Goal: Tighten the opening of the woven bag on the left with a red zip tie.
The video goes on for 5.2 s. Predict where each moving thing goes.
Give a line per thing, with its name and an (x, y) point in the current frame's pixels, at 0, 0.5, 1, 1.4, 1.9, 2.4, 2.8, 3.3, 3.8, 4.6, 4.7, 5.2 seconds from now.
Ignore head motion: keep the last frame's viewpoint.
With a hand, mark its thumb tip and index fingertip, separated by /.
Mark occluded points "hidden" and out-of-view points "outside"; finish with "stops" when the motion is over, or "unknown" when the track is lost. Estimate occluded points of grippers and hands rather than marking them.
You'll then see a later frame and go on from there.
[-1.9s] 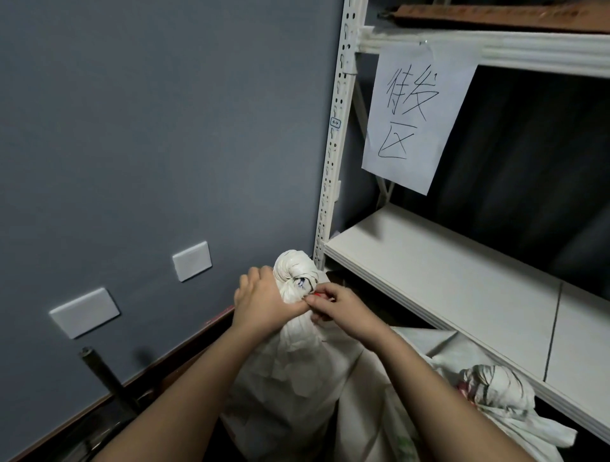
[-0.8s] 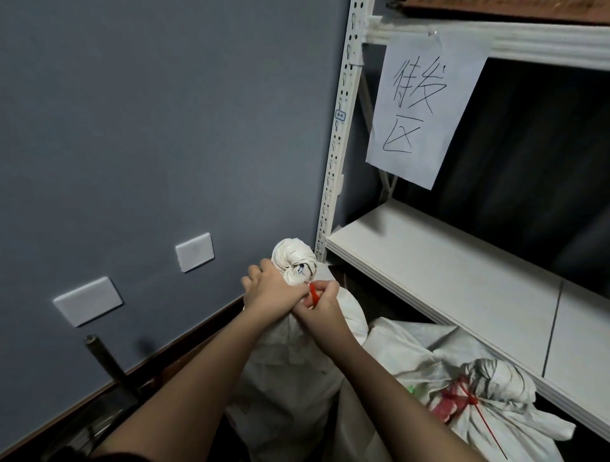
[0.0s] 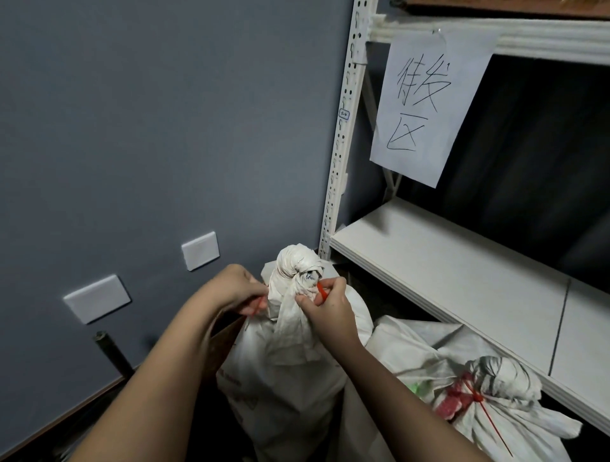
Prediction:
white woven bag: (289, 362) (295, 359) (306, 361) stops
red zip tie: (321, 291) (321, 284) (332, 279) (336, 279) (336, 279) (336, 279) (337, 278) (335, 281) (330, 284) (326, 281) stops
left hand: (264, 293)/(263, 301) (296, 273)/(303, 288) (304, 268)/(310, 279) (306, 270)/(306, 276) (306, 271)/(304, 277) (307, 271)/(304, 277) (306, 270)/(304, 277) (311, 273)/(311, 282) (308, 278)/(310, 289) (304, 272)/(308, 283) stops
right hand: (297, 294)/(320, 283) (301, 283)/(317, 276) (329, 285)/(331, 274) (342, 284)/(341, 275) (340, 284)/(339, 275) (343, 284)/(341, 275) (343, 283)/(341, 274) (356, 280)/(339, 274) (329, 281)/(321, 277) (329, 278)/(324, 277) (327, 278)/(321, 277) (326, 274)/(319, 277)

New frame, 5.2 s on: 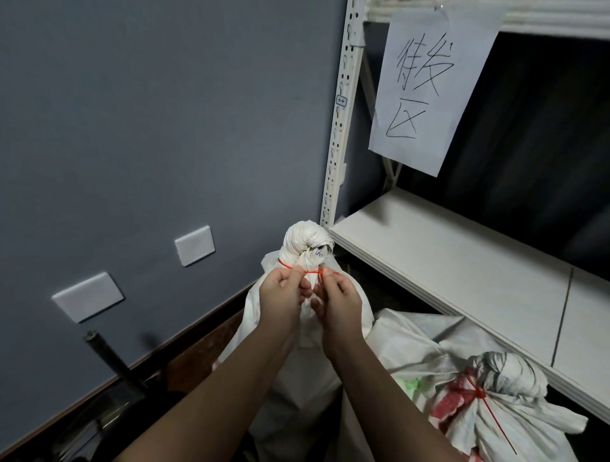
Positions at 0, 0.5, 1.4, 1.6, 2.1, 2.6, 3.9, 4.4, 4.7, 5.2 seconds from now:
red zip tie: (319, 273) (317, 281) (311, 266) (306, 265) (300, 263) (305, 264) stops
left hand: (300, 269)/(304, 281) (304, 271)/(304, 285) (309, 267)/(304, 277) (300, 264)/(294, 278) (292, 261)/(286, 274) (299, 263)/(296, 272) stops
right hand: (323, 269)/(316, 272) (324, 277)/(321, 283) (322, 265)/(315, 265) (319, 265)/(309, 274) (317, 268)/(309, 282) (315, 266)/(313, 265) (316, 266)/(314, 265) (322, 263)/(321, 265) (321, 262)/(322, 265) (317, 267)/(316, 266)

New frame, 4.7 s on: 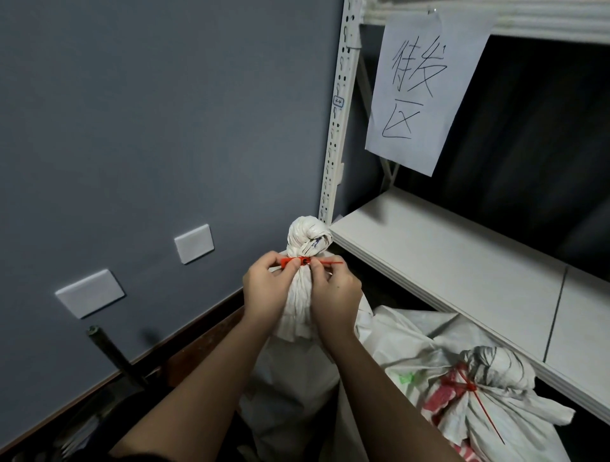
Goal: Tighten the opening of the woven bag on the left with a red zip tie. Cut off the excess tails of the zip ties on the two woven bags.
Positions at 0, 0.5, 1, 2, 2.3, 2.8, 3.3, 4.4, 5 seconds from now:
white woven bag: (294, 352) (296, 352) (295, 351) (296, 357) (308, 343) stops
red zip tie: (302, 260) (304, 261) (308, 263) (298, 275) (291, 275) stops
left hand: (297, 260)/(292, 270) (298, 259)/(293, 271) (304, 262)/(297, 275) (291, 276)/(282, 264) (411, 219)/(411, 233) outside outside outside (465, 398)/(465, 412)
right hand: (317, 258)/(318, 262) (313, 263)/(312, 262) (320, 261)/(320, 264) (308, 298)/(311, 283) (435, 291)/(431, 298) outside outside outside (573, 437)/(575, 447)

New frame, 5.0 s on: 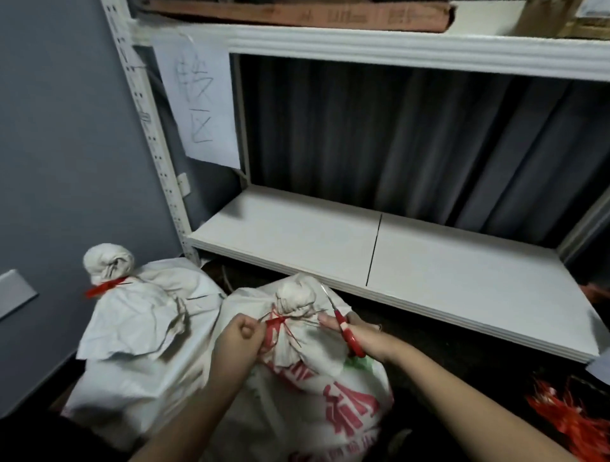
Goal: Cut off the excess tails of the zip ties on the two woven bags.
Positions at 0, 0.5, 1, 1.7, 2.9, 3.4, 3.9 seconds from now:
red-handled scissors: (344, 327) (346, 331) (304, 305) (298, 305) (298, 313) (302, 316) (207, 290)
left hand: (261, 325)/(258, 335) (290, 331)/(295, 338) (282, 336)/(287, 342) (280, 337)/(282, 344) (277, 341)/(279, 348) (269, 348)/(278, 352) (124, 303)/(138, 297)
right hand: (316, 318)/(329, 325) (324, 345)/(347, 347) (292, 325)/(319, 319) (292, 325)/(313, 318) (296, 327)/(311, 317) (297, 330)/(315, 323) (200, 306)/(226, 307)

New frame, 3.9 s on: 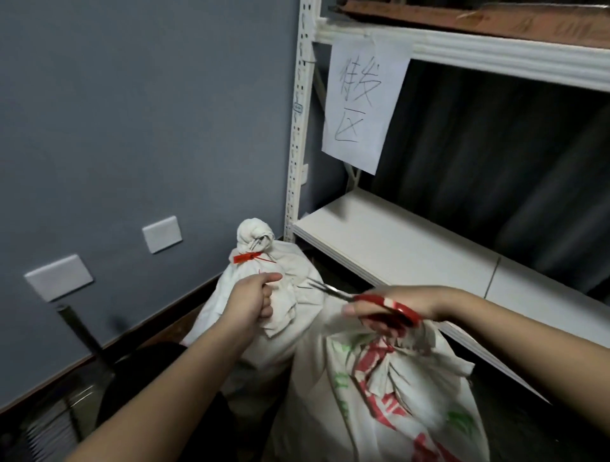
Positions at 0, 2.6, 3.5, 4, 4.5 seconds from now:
red zip tie: (248, 256) (246, 279) stops
red-handled scissors: (367, 302) (287, 261) (289, 262) (290, 263) (280, 261)
left hand: (266, 279)/(280, 278) (265, 289)/(259, 289) (260, 291)/(252, 292) stops
right hand: (340, 310)/(362, 319) (281, 282)/(302, 272) (282, 273)/(298, 270) (286, 272)/(298, 271) (266, 281)/(287, 272)

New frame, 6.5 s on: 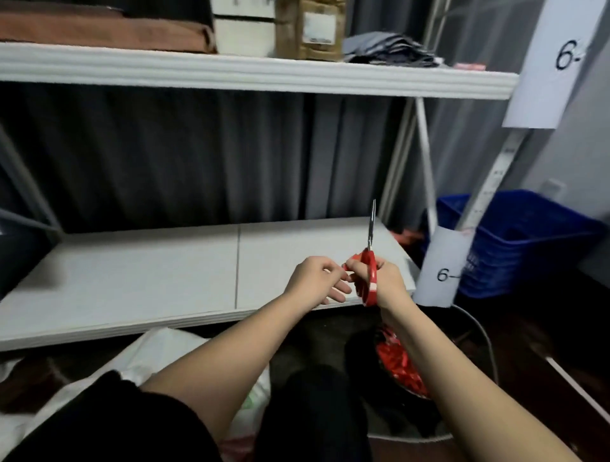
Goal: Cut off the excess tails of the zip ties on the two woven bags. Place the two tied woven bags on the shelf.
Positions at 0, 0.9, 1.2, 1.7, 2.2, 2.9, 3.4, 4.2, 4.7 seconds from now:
white woven bag with red and green print: (162, 367) (162, 367) (162, 367) (162, 367) (162, 367) (162, 367) (162, 367) (194, 445) (189, 437)
red-handled scissors: (369, 262) (386, 282) (336, 266) (322, 274) (333, 279) (329, 288) stops
left hand: (340, 270)/(349, 280) (381, 288)/(379, 296) (331, 277)/(332, 278) (320, 283)/(321, 281) (305, 296)/(306, 294) (268, 275)/(270, 279) (128, 349)/(126, 341) (107, 408)/(86, 425) (111, 381)/(114, 367)
right hand: (347, 265)/(347, 266) (379, 284)/(386, 294) (330, 282)/(334, 282) (324, 278)/(333, 282) (335, 280)/(343, 281) (310, 272)/(313, 277) (172, 384)/(169, 350) (110, 437)/(142, 383) (108, 390)/(143, 349)

